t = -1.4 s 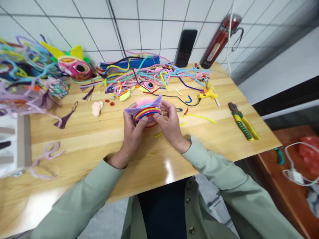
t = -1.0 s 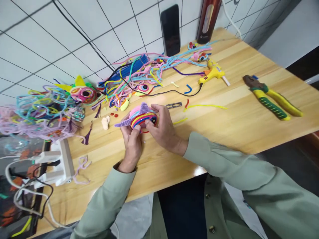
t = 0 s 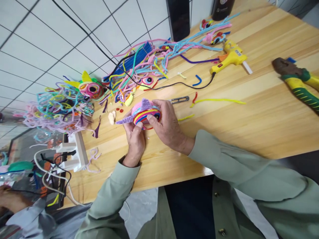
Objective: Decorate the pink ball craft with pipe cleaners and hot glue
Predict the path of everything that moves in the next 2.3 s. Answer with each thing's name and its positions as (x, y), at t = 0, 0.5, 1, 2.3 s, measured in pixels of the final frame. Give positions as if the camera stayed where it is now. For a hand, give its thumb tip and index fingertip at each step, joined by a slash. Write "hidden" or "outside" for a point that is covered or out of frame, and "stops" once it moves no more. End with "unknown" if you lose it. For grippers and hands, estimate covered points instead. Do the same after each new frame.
pink ball craft with purple ears and rainbow stripes: (145, 115) (146, 114) (148, 114) (151, 111)
left hand: (141, 122)/(134, 112) (142, 122)/(135, 110) (146, 120)/(137, 108) (159, 118)/(138, 106)
right hand: (149, 115)/(149, 103) (148, 114)/(151, 104) (152, 111)/(156, 101) (155, 108)/(159, 100)

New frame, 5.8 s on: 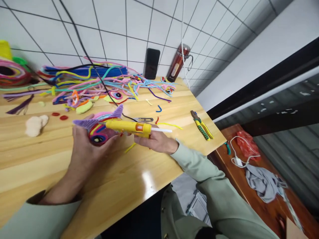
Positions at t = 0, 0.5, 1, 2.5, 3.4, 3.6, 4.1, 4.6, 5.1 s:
yellow hot glue gun: (131, 127) (132, 123) (134, 123) (134, 133) stops
right hand: (129, 141)/(129, 138) (129, 138)/(125, 133) (134, 136)/(129, 133) (139, 142)/(139, 142) stops

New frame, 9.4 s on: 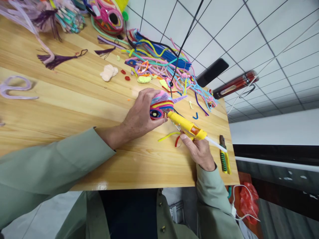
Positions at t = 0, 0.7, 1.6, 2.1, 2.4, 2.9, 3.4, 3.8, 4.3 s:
yellow hot glue gun: (188, 125) (200, 123) (192, 124) stops
left hand: (162, 118)/(162, 93) (160, 117)/(157, 91) (161, 117)/(153, 92) (161, 117)/(154, 93) (161, 117)/(153, 93) (162, 117)/(154, 94) (162, 117)/(153, 97) (161, 117)/(153, 96) (161, 117)/(154, 94)
right hand: (180, 135)/(177, 133) (191, 133)/(185, 129) (183, 132)/(179, 129) (183, 132)/(179, 129) (183, 131)/(179, 129) stops

